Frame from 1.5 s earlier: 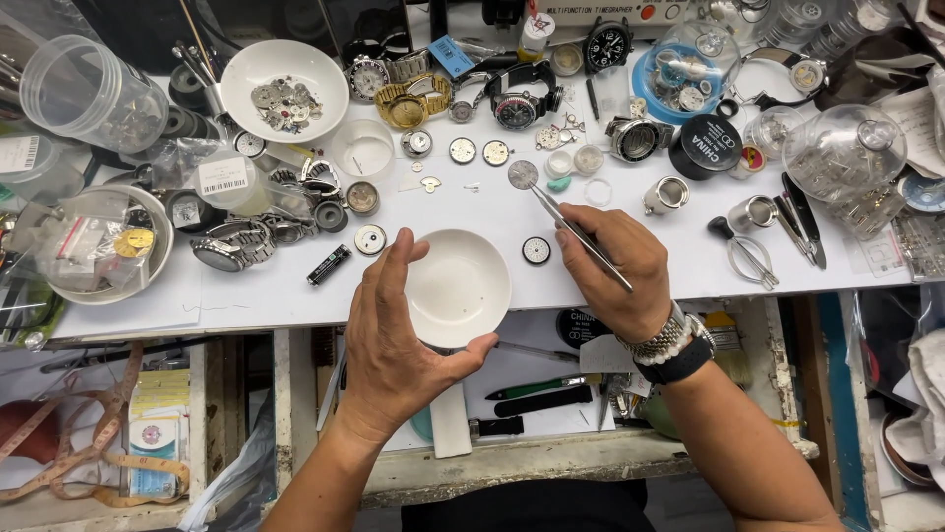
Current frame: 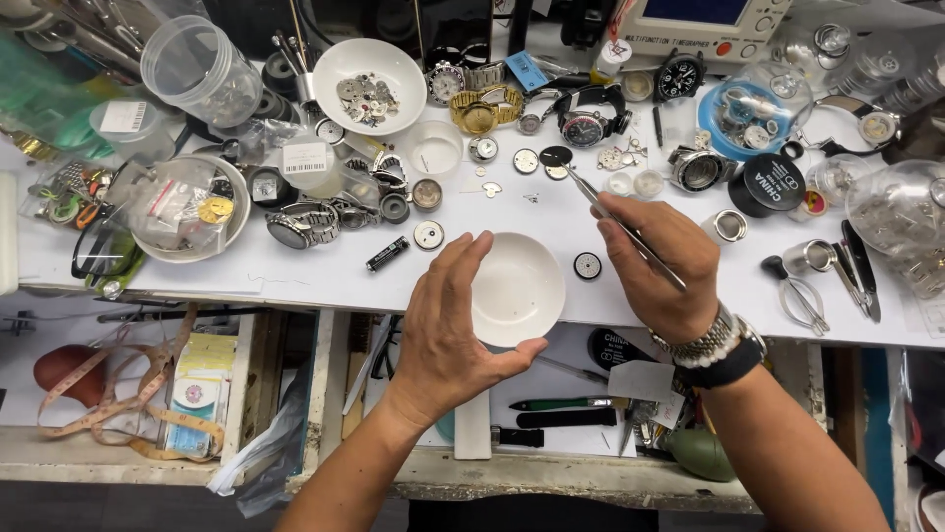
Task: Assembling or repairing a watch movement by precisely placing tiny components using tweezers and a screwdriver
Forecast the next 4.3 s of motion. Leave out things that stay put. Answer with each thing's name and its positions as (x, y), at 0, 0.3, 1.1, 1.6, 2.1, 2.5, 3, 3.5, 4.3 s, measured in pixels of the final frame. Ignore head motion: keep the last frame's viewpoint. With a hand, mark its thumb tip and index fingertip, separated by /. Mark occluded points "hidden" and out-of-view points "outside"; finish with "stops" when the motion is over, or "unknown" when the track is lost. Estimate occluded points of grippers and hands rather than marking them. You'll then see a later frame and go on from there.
metal tweezers: (628, 231) (583, 203) (589, 211) (589, 216) (588, 219) (660, 216) (736, 270) (679, 222) (684, 198)
small round metal watch dial: (555, 155) (513, 143) (525, 157) stops
nearly empty small white dish: (512, 290) (511, 288) (509, 284) (510, 283) (512, 285) (514, 283) (530, 271) (520, 256) (510, 253)
left hand: (540, 340)/(484, 243) (549, 346)/(476, 239) (551, 344)/(475, 236) (552, 344)/(476, 237) (554, 346)/(478, 239) (553, 342)/(480, 233) (551, 323)/(497, 213) (541, 306)/(485, 199) (534, 302)/(475, 200)
right hand: (603, 223)/(603, 201) (562, 201)/(559, 180) (569, 207)/(564, 188) (568, 212)/(562, 191) (566, 216)/(562, 193) (634, 203)/(640, 173) (708, 235)/(717, 218) (663, 211)/(661, 185) (666, 179)/(667, 159)

